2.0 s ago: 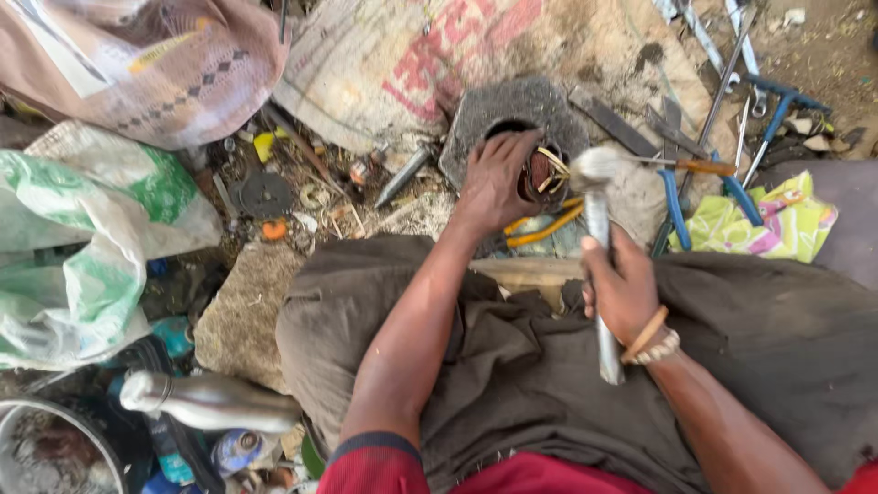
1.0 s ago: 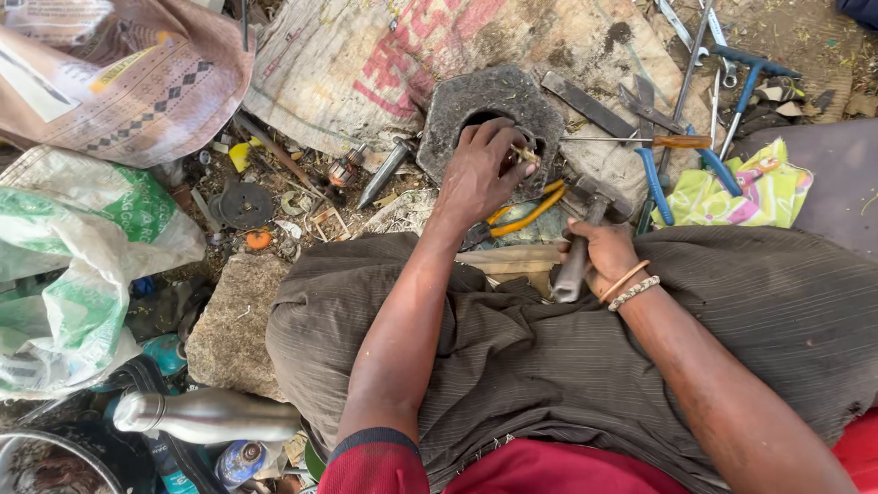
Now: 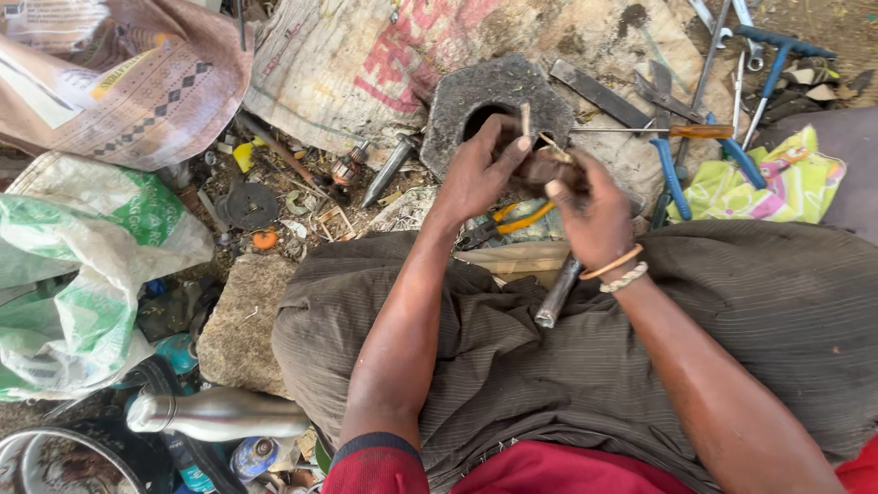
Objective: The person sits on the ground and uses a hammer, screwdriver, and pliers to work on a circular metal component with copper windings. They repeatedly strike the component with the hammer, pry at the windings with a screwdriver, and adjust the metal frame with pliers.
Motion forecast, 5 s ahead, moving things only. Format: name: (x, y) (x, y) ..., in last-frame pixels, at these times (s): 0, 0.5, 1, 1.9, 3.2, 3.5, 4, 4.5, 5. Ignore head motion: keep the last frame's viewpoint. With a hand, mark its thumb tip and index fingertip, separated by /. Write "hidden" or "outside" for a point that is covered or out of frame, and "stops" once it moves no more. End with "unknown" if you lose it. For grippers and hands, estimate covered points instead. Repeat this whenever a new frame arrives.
round stator with copper windings: (542, 165) (547, 142) (557, 143) (551, 150) (425, 103) (441, 112) (470, 105) (488, 128) (493, 133)
long screwdriver with amber handle: (653, 130) (653, 130) (653, 130) (653, 130) (643, 89) (617, 114) (626, 106) (626, 138) (619, 158)
left hand: (530, 141)/(521, 133) (561, 152)/(536, 110) (552, 151)/(539, 113) (539, 155)/(535, 99) (362, 71)/(429, 39) (379, 75)/(445, 49) (429, 75)/(480, 50) (477, 96)/(508, 90) (479, 99)/(515, 90)
right hand: (546, 190)/(566, 153) (587, 145)/(571, 143) (585, 141)/(570, 149) (583, 153)/(554, 152) (692, 114)/(696, 116) (636, 136)/(649, 124) (649, 135)/(659, 100) (638, 165)/(638, 138) (634, 181)/(636, 156)

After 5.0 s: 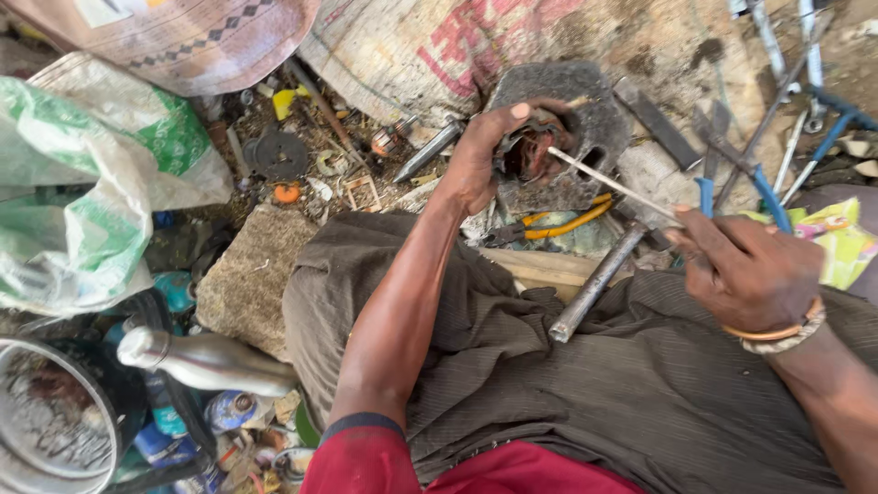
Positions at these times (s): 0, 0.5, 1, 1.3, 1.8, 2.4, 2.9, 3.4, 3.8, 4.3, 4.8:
round stator with copper windings: (532, 148) (518, 164) (534, 182) (544, 159) (530, 129) (554, 162) (547, 174) (544, 167) (557, 189) (561, 191) (573, 160)
long screwdriver with amber handle: (650, 204) (638, 213) (646, 227) (647, 221) (628, 193) (638, 230) (650, 219) (649, 208) (657, 231) stops
left hand: (528, 108)/(565, 108) (504, 119)/(560, 122) (523, 136)/(574, 147) (533, 125)/(579, 124) (539, 111)/(550, 84) (545, 124)/(583, 133) (555, 129)/(578, 137) (527, 122)/(581, 129) (549, 144)/(603, 154) (548, 154)/(603, 155) (593, 162)/(595, 143)
right hand: (670, 234)/(679, 207) (676, 243)/(663, 216) (682, 251)/(666, 234) (675, 245)/(660, 224) (660, 236)/(649, 207) (674, 257)/(654, 226) (689, 255)/(662, 218) (696, 252)/(676, 219) (688, 255)/(672, 232) (678, 257)/(672, 231) (671, 262)/(669, 238)

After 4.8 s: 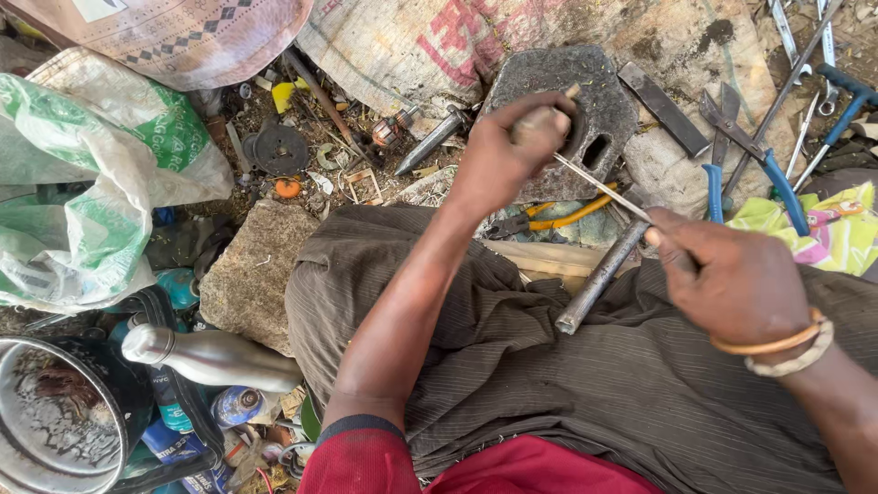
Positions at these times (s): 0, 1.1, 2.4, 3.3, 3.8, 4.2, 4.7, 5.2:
round stator with copper windings: (543, 133) (521, 123) (462, 75) (524, 139) (548, 162) (548, 148) (535, 125) (495, 109)
long screwdriver with amber handle: (637, 210) (592, 240) (637, 218) (630, 233) (630, 259) (637, 247) (534, 260) (611, 257)
left hand: (563, 133)/(568, 114) (540, 116)/(544, 82) (403, 43)/(470, 15) (527, 88)/(564, 105) (547, 115)/(587, 130) (538, 113)/(587, 109) (556, 119)/(552, 81) (449, 61)/(520, 41)
right hand: (651, 243)/(650, 216) (595, 273)/(591, 231) (677, 255)/(670, 230) (655, 275)/(649, 241) (648, 285)/(635, 256) (659, 281)/(642, 241) (525, 279)/(530, 231) (625, 300)/(621, 262)

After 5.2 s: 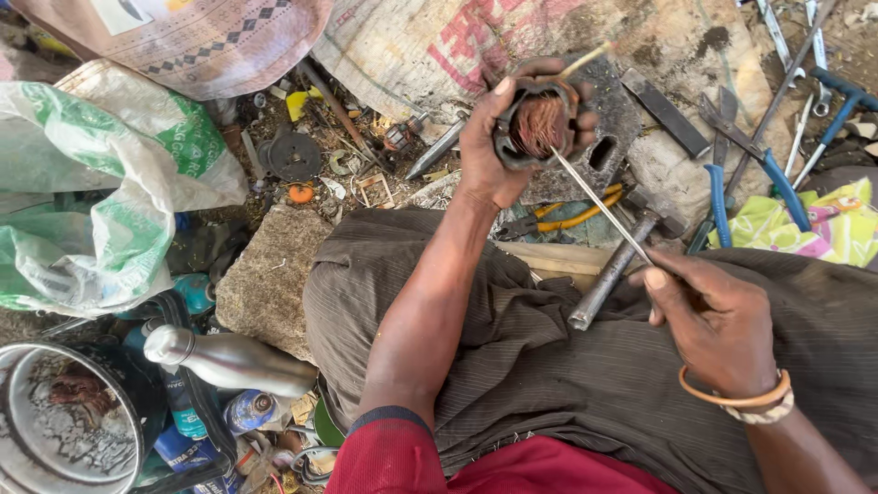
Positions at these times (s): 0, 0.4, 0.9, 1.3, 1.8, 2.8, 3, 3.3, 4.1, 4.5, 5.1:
round stator with copper windings: (538, 123) (540, 119) (555, 150) (562, 152) (559, 153) (546, 130) (485, 91) (562, 157) (625, 133) (658, 112) (611, 158)
long screwdriver with amber handle: (637, 247) (643, 241) (638, 245) (647, 246) (650, 244) (613, 212) (696, 192) (746, 186) (773, 151) (788, 131) (788, 131)
flat dark steel chisel: (665, 113) (665, 113) (665, 113) (665, 113) (665, 113) (665, 113) (665, 113) (665, 113) (690, 69) (710, 64) (751, 100)
left hand: (502, 86)/(558, 69) (508, 73)/(571, 59) (546, 101)/(594, 114) (570, 106)/(599, 116) (549, 109)/(600, 115) (501, 80)/(570, 78) (426, 60)/(491, 34) (572, 120)/(580, 123) (625, 159)/(655, 86) (651, 121)/(713, 59) (630, 103)/(631, 82)
right hand: (650, 283)/(645, 252) (672, 271)/(657, 252) (674, 271)/(648, 253) (680, 272)/(659, 246) (696, 266)/(663, 246) (627, 254)/(631, 210) (704, 244)/(713, 205) (753, 194)/(765, 186) (691, 99)/(703, 52) (729, 70)/(745, 40) (769, 91)/(800, 92)

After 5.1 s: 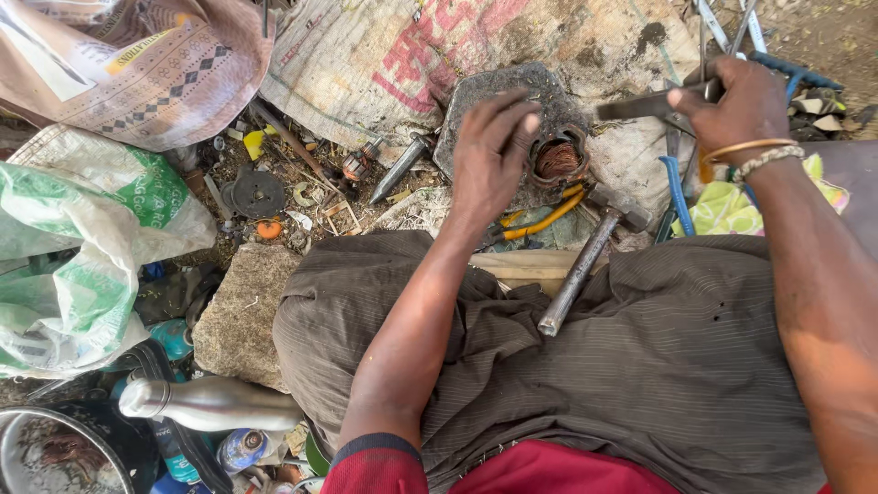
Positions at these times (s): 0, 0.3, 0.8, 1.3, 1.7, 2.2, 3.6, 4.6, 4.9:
steel-handled hammer: (594, 247) (594, 247) (594, 247) (554, 301) (533, 297) (563, 316) (564, 340) (593, 329) (601, 326)
flat dark steel chisel: (658, 103) (651, 185) (606, 157) (470, 218) (434, 240) (438, 302) (441, 304) (446, 287) (439, 276)
left hand: (533, 127)/(535, 106) (639, 208)/(621, 127) (610, 168)/(600, 141) (539, 176)/(533, 143) (531, 201)/(521, 125) (533, 252)/(522, 192) (534, 244)/(527, 202) (532, 246)/(530, 213) (532, 231)/(529, 186)
right hand: (660, 100)/(688, 97) (659, 146)/(683, 135) (676, 142)/(726, 110) (515, 313)/(559, 269) (502, 269)/(508, 273) (549, 272)/(552, 281) (536, 388)/(590, 321) (572, 294)/(642, 229) (549, 353)/(580, 321)

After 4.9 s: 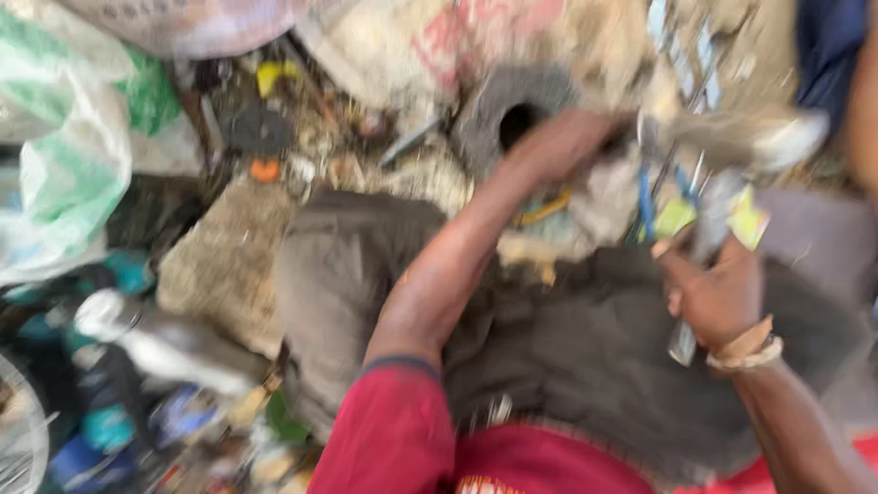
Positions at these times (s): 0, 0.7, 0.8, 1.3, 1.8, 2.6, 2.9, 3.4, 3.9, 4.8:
steel-handled hammer: (713, 220) (762, 218) outside (726, 233) outside (768, 198) (764, 202) (757, 207) (751, 212) (674, 142)
flat dark steel chisel: (620, 137) (644, 148) (635, 147) (602, 113) (617, 110) (628, 116) (651, 142) (635, 140) (646, 146) hidden
left hand: (624, 160)/(630, 120) (645, 161)/(663, 115) (639, 170)/(651, 131) (626, 139)/(616, 108) (634, 133)/(617, 111) (627, 141)/(635, 115) (641, 163)/(651, 127) (629, 165)/(649, 116) (648, 157)/(651, 125) (511, 87)/(506, 83)
right hand: (659, 246)/(684, 223) (693, 259)/(721, 247) (769, 269)/(804, 259) (673, 275)/(690, 278) (832, 297)/(821, 282) (727, 223)/(734, 230) (847, 165)/(861, 170) (809, 270)/(829, 274) (686, 254)/(706, 254) (677, 125)/(696, 136)

